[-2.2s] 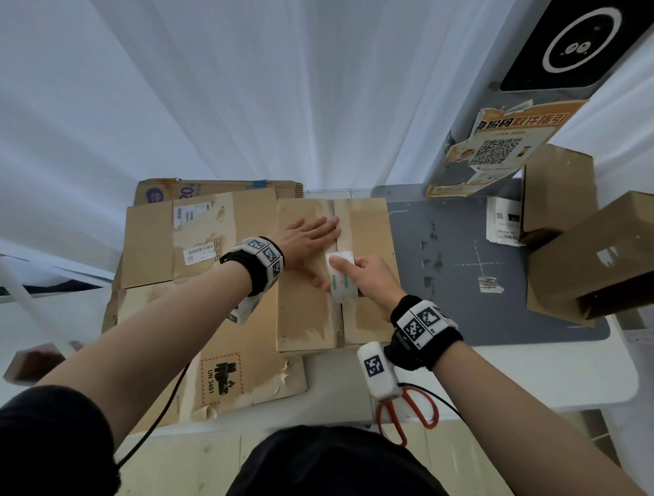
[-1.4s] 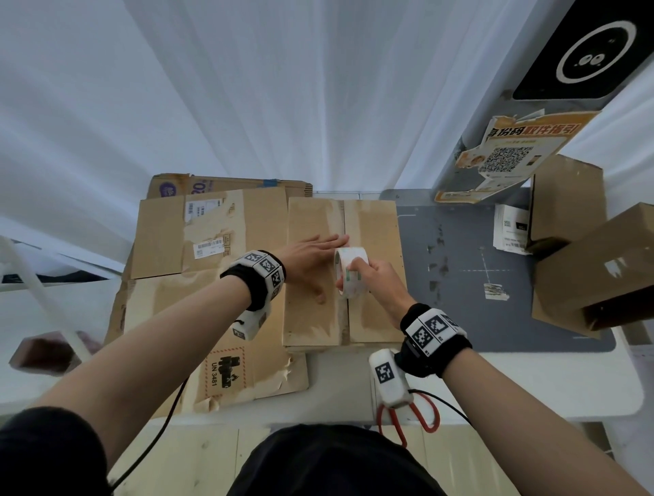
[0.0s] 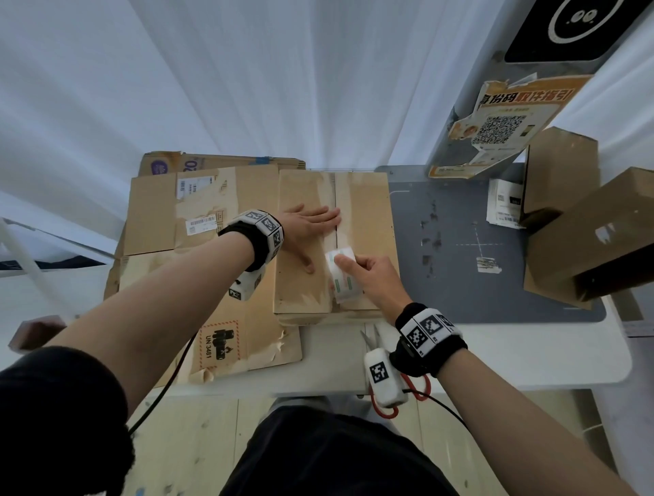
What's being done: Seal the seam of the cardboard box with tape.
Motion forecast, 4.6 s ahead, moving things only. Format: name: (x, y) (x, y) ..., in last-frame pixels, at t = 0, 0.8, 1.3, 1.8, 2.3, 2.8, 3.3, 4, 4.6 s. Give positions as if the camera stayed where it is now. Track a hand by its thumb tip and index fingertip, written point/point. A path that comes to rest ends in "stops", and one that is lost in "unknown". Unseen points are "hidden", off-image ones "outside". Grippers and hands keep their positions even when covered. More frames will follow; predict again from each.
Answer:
roll of clear tape: (342, 273) (347, 269) (348, 250) (347, 252) (348, 270) (353, 271) (350, 260) (349, 251) (349, 254)
closed cardboard box with center seam: (335, 244) (338, 244) (340, 229) (340, 230) (339, 232) (340, 231) (342, 226) stops
left hand: (314, 273)/(339, 214) (320, 297)/(344, 232) (320, 288)/(344, 217) (319, 288)/(344, 221) (320, 291)/(343, 221) (321, 290)/(346, 225) (321, 297)/(344, 225) (324, 289)/(345, 225) (323, 290)/(345, 226)
right hand: (339, 255)/(336, 268) (340, 254)/(334, 263) (350, 252)/(336, 257) (348, 250)/(337, 259) (342, 255)/(335, 266) (348, 254)/(339, 272) (349, 254)/(336, 260) (347, 243)/(337, 251) (349, 256)/(339, 251)

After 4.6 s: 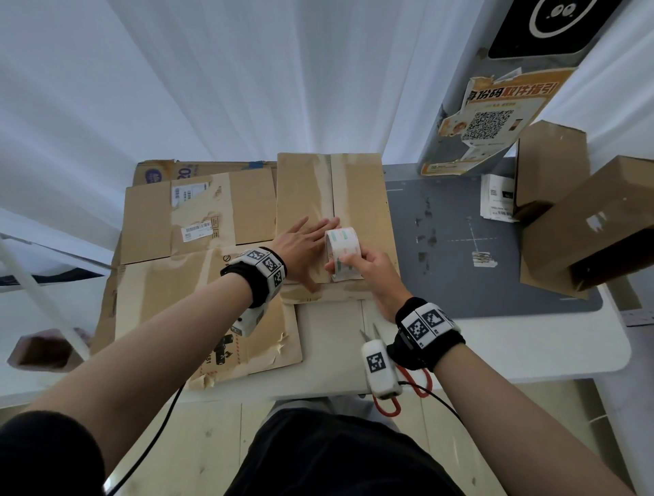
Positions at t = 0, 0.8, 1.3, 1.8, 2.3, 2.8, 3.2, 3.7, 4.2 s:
roll of clear tape: (343, 254) (344, 264) (341, 257) (341, 265) (336, 269) (338, 279) (340, 273) (341, 287) (344, 291)
left hand: (319, 291)/(339, 226) (323, 290)/(344, 225) (321, 279)/(337, 225) (324, 280)/(339, 226) (323, 284)/(338, 226) (327, 281)/(341, 236) (324, 275)/(341, 242) (327, 276)/(340, 239) (327, 272)/(344, 245)
right hand: (343, 256)/(334, 252) (342, 265)/(334, 260) (340, 258)/(330, 257) (338, 259)/(330, 263) (329, 260)/(325, 265) (332, 268)/(327, 270) (334, 265)/(323, 273) (336, 273)/(326, 286) (337, 282)/(328, 289)

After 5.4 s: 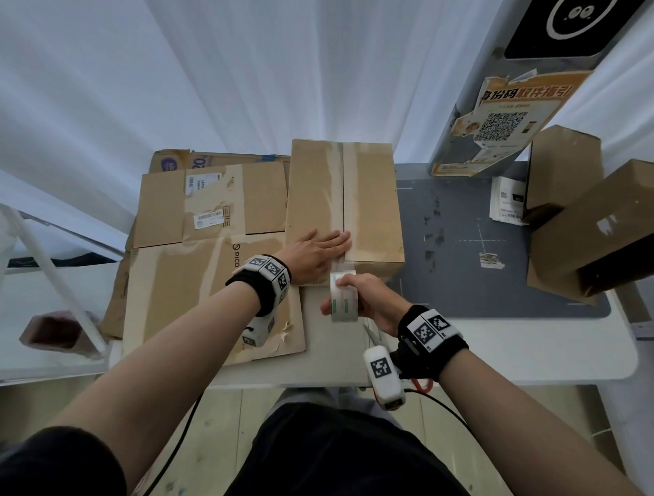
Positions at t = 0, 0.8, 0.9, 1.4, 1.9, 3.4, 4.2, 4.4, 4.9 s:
red-handled scissors: (409, 377) (409, 377) (409, 377) (409, 377) (391, 366) (413, 349) (412, 335) (405, 330) (372, 318)
left hand: (329, 262)/(351, 238) (350, 256)/(346, 236) (347, 260)/(352, 236) (341, 262)/(350, 238) (344, 264)/(350, 238) (343, 269)/(328, 294) (350, 291)/(345, 298) stops
right hand: (340, 280)/(332, 284) (341, 285)/(331, 294) (339, 287)/(331, 294) (369, 286)/(362, 297) (384, 364)/(403, 351) (394, 305)/(393, 291) (409, 291)/(405, 289) (399, 287)/(395, 285) (385, 282)/(382, 283)

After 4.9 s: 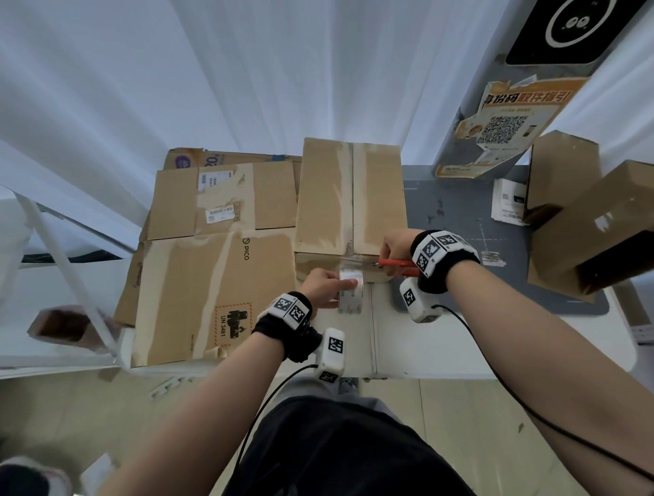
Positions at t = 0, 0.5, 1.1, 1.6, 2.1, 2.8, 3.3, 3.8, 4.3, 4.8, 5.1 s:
roll of clear tape: (350, 290) (348, 291) (346, 291) (348, 291) (349, 290) (337, 308) (337, 307) (344, 306) (347, 303) stops
red-handled scissors: (389, 263) (389, 263) (387, 262) (388, 260) (389, 258) (392, 276) (398, 324) (390, 330) stops
left hand: (355, 281)/(351, 286) (353, 284)/(349, 289) (350, 283)/(345, 287) (351, 270)/(348, 282) (349, 261)/(345, 279) (339, 283)/(334, 295) (340, 286)/(335, 296) (347, 300)/(341, 306) (348, 301)/(338, 307) (340, 295)/(341, 299) (337, 292)/(331, 280)
right hand: (391, 272)/(388, 272) (392, 274)/(388, 266) (393, 278)/(387, 268) (384, 273)/(385, 267) (385, 276)/(383, 266) (392, 280)/(380, 275) (401, 336)/(399, 321) (395, 340)/(395, 315) (393, 325)/(390, 322) (347, 311)/(344, 306) (347, 316)/(345, 309)

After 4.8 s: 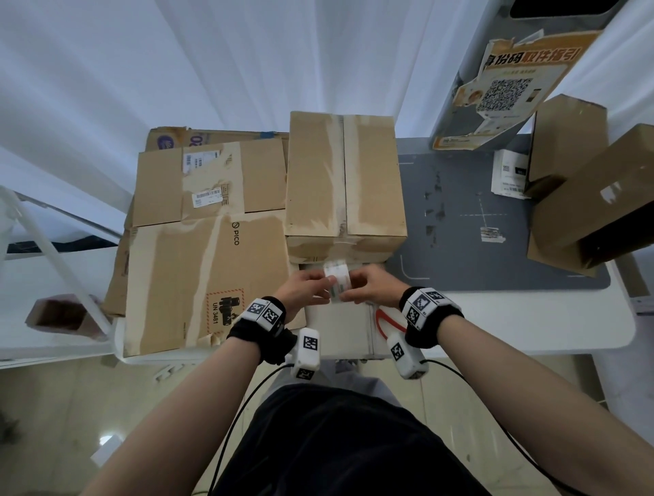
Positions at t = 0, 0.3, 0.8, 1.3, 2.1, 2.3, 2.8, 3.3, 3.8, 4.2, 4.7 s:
roll of clear tape: (337, 280) (337, 284) (340, 282) (357, 276) (354, 270) (360, 269) (380, 291) (449, 294) (465, 305) stops
left hand: (333, 279)/(334, 283) (330, 276)/(324, 264) (328, 268)/(328, 266) (344, 265)/(345, 267) (336, 273)/(337, 274) (345, 275)/(337, 272) (348, 272)/(327, 283) (374, 270)/(370, 280) (363, 266)/(351, 265) (344, 232)/(337, 244) (336, 240)/(334, 241)
right hand: (340, 295)/(337, 290) (341, 300)/(339, 293) (342, 298)/(339, 292) (351, 288)/(350, 280) (346, 290)/(363, 290) (352, 287)/(362, 289) (390, 311)/(400, 315) (454, 305)/(451, 310) (464, 324)/(459, 327) (393, 247)/(384, 263) (352, 239)/(351, 243)

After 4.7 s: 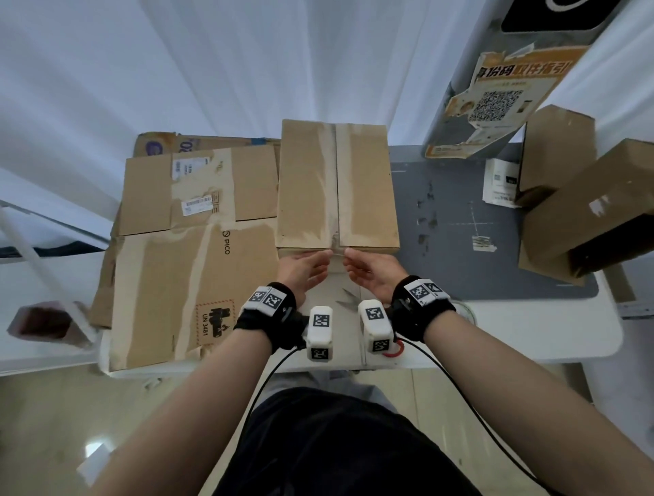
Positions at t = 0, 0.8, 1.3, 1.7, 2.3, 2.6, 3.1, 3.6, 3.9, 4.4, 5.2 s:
left hand: (330, 253)/(328, 254) (341, 261)/(330, 277) (340, 250)/(335, 252) (344, 256)/(332, 256) (331, 256)/(327, 246) (331, 253)/(328, 254) (338, 261)/(326, 253) (337, 231)/(326, 166) (337, 225)/(324, 175) (338, 181)/(331, 114) (335, 153)/(330, 127)
right hand: (346, 252)/(345, 256) (341, 257)/(345, 260) (342, 257)/(346, 257) (342, 256)/(346, 259) (331, 243)/(336, 233) (335, 253)/(341, 241) (334, 244)/(346, 236) (333, 225)/(344, 175) (333, 220)/(346, 170) (335, 185)/(343, 114) (333, 165)/(341, 127)

